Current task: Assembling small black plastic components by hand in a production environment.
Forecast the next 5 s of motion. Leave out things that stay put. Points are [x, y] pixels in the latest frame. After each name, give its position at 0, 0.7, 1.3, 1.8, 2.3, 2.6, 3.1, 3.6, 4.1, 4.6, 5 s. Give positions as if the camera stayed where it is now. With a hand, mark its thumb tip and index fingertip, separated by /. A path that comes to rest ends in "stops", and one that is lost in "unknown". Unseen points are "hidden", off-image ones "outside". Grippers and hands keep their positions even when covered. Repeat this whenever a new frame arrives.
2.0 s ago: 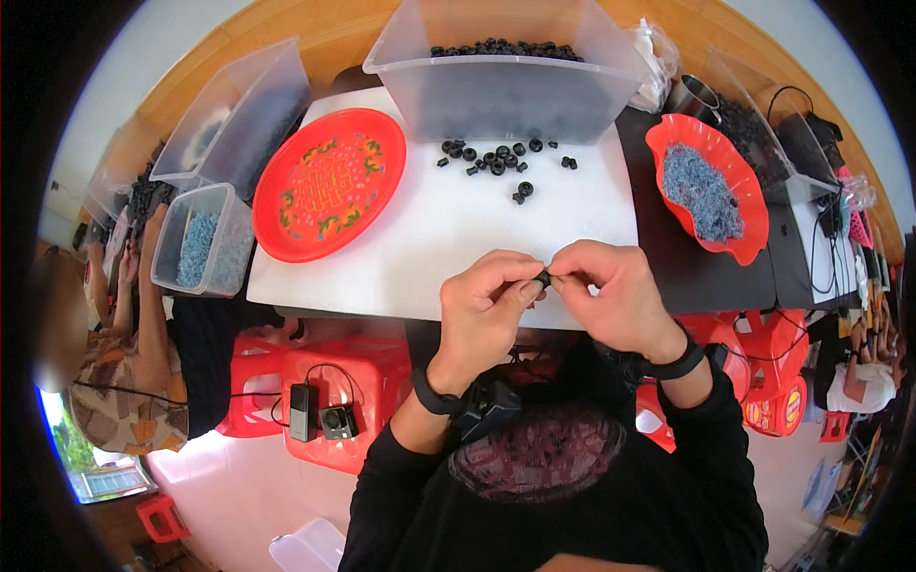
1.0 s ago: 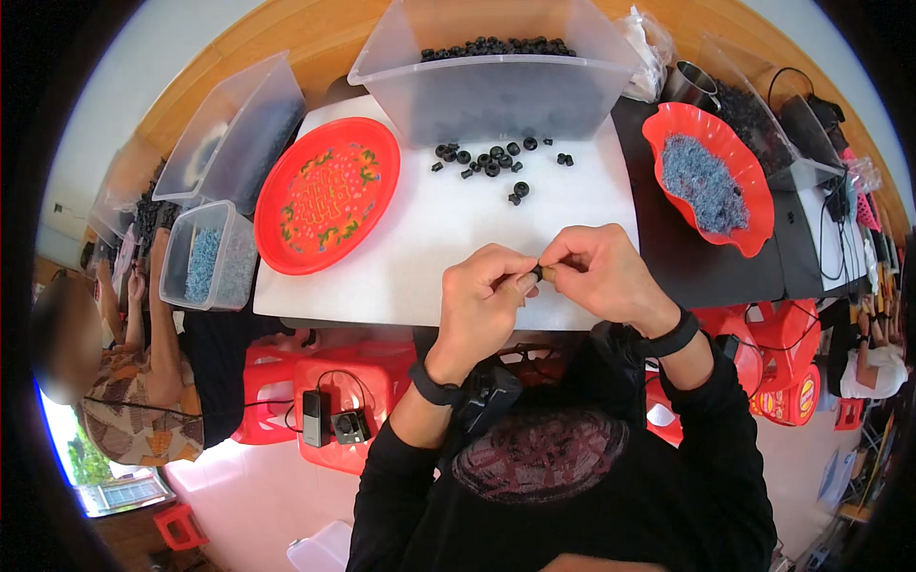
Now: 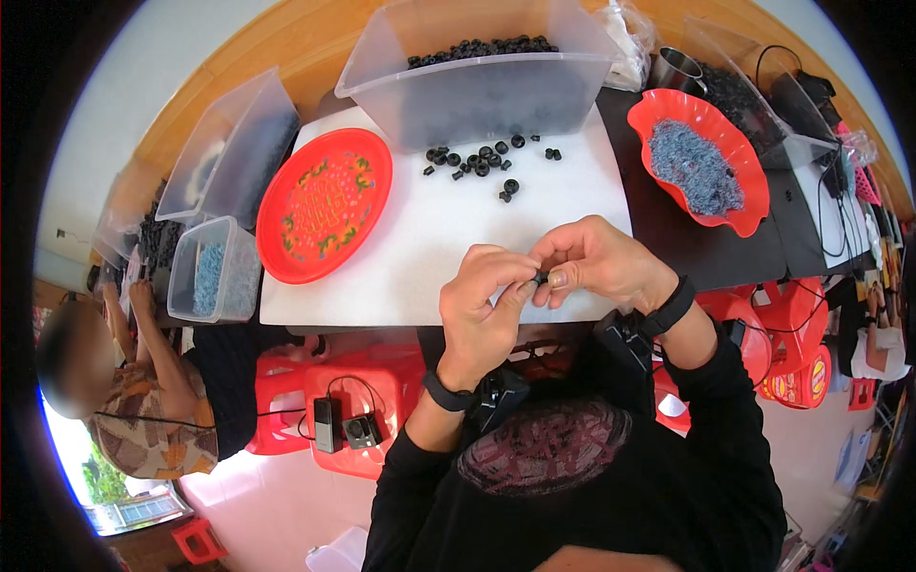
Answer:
black plastic cap assembly: [540, 279] [529, 272] hidden hidden [578, 260] hidden hidden hidden hidden hidden hidden
bunch of black plastic parts: [474, 160] [474, 160] [474, 160] [474, 160] [474, 160] [474, 160] [474, 160] [475, 164] [473, 187] [480, 189] [486, 191]
left hand: [526, 282]/[529, 274] [560, 261]/[560, 238] [554, 242]/[552, 228] [565, 246]/[558, 231] [533, 244]/[529, 218] [523, 251]/[524, 228] [497, 263]/[491, 243] [494, 271]/[487, 245] [497, 273]/[492, 247] [493, 275]/[490, 247] [487, 276]/[478, 245]
right hand: [547, 280]/[533, 272] [540, 279]/[521, 273] [539, 268]/[523, 269] [544, 263]/[531, 270] [580, 266]/[566, 258] [614, 136]/[605, 127] [569, 47]/[565, 31] [508, 169]/[499, 156] [504, 201]/[482, 183] [467, 198]/[444, 175] [470, 224]/[442, 198]

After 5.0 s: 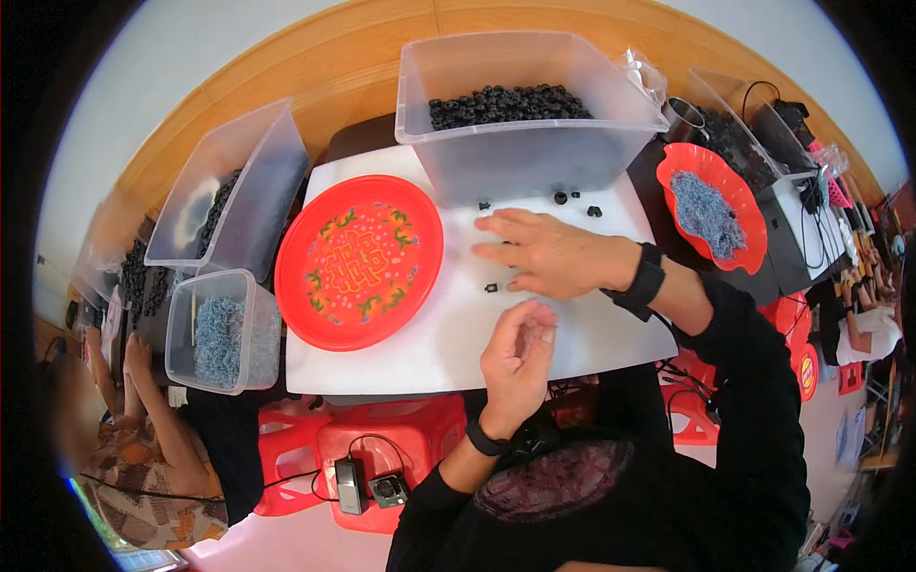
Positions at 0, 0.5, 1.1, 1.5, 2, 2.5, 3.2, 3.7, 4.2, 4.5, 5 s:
pinch of tiny blue-grey pins: hidden hidden hidden hidden hidden [718, 213] [706, 249] [597, 286] stops
round black plastic cap: hidden [546, 271] [546, 271] [546, 271] [546, 271] [546, 271] [546, 271] [546, 271] [546, 271] [546, 271] [556, 301]
left hand: [547, 333]/[539, 303] [536, 325]/[508, 286] [547, 310]/[532, 274] [536, 319]/[529, 282] [531, 309]/[532, 287] [541, 306]/[534, 285] [552, 311]/[548, 289] [559, 319]/[556, 298] [558, 321]/[558, 299] [525, 310]/[521, 286] [554, 312]/[554, 292]
right hand: [519, 281]/[492, 255] [612, 272]/[596, 240] [718, 254]/[706, 225] [708, 245]/[696, 225] [714, 231]/[711, 223] [716, 225]/[714, 214] [706, 250]/[700, 242] [625, 286]/[619, 266] [620, 316]/[605, 278] [619, 311]/[606, 267] [628, 311]/[623, 287]

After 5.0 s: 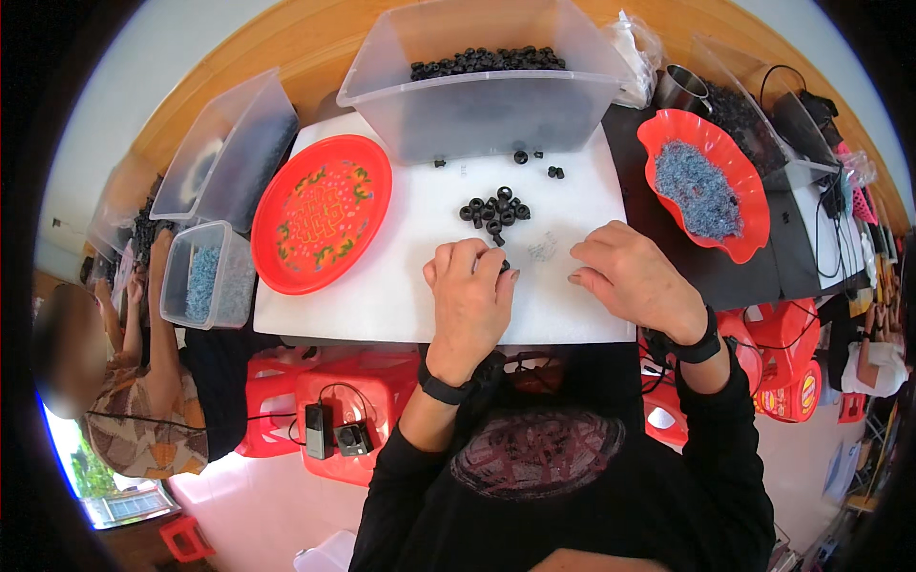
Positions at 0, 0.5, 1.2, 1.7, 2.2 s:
round black plastic cap: [502, 265] [486, 265] [480, 275] [513, 287] [514, 290]
left hand: [503, 277]/[501, 254] [482, 270]/[484, 249] [474, 281]/[475, 257] [516, 297]/[507, 265] [514, 302]/[506, 276]
right hand: [583, 284]/[580, 257] [572, 247]/[565, 236] [562, 244]/[556, 239] [538, 278]/[532, 267] [538, 294]/[531, 282]

